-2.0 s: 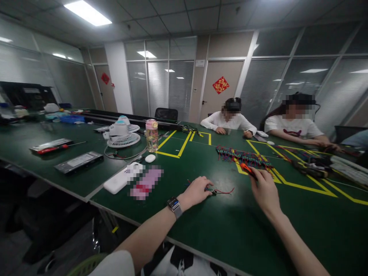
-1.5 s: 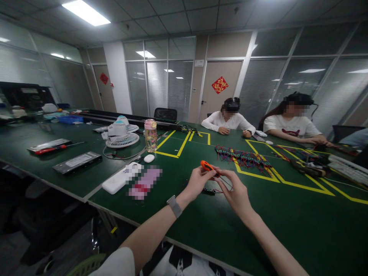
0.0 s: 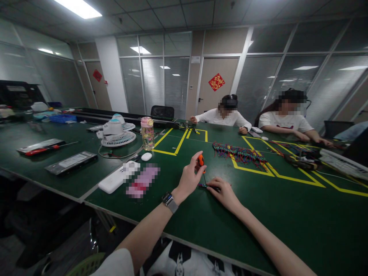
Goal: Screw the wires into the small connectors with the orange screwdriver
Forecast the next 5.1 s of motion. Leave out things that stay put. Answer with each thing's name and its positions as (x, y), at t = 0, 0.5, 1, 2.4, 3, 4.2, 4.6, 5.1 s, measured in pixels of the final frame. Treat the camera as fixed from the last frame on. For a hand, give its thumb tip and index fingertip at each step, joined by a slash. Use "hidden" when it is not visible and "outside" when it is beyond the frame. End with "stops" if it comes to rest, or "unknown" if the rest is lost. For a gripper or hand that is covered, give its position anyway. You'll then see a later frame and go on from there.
orange-handled screwdriver: (202, 166) (202, 167) (202, 166) (201, 166) (210, 165) stops
left hand: (205, 167)/(202, 152) (205, 167)/(202, 151) (205, 166)/(202, 152) (204, 166)/(199, 152) (212, 169)/(216, 156) (211, 157)/(213, 155) stops

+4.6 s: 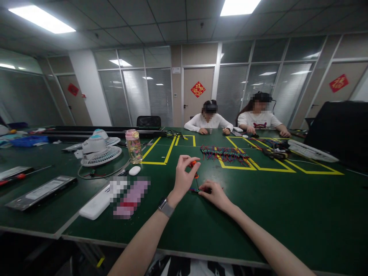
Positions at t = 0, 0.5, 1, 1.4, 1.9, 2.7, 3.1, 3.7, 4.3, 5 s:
left hand: (198, 163)/(200, 160) (199, 163)/(201, 159) (198, 163)/(202, 159) (204, 166)/(202, 156) (205, 167)/(203, 157) (202, 164)/(207, 161) (199, 162)/(204, 157) (202, 165)/(199, 157) (200, 165)/(205, 158) (197, 161)/(200, 156)
right hand: (200, 192)/(199, 191) (201, 192)/(199, 191) (200, 192)/(199, 191) (202, 206)/(192, 200) (199, 207)/(190, 193) (201, 192)/(199, 191) stops

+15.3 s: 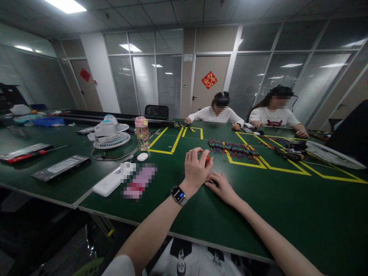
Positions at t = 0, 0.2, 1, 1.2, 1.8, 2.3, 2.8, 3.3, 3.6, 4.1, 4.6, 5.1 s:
left hand: (210, 158)/(208, 152) (208, 157)/(208, 151) (211, 157)/(209, 153) (206, 157)/(208, 151) (209, 158)/(211, 150) (210, 155)/(212, 152) (203, 151)/(209, 147) (206, 154)/(210, 148) (205, 153)/(210, 148) (209, 155)/(211, 150) (202, 153)/(207, 148) (206, 154)/(209, 149)

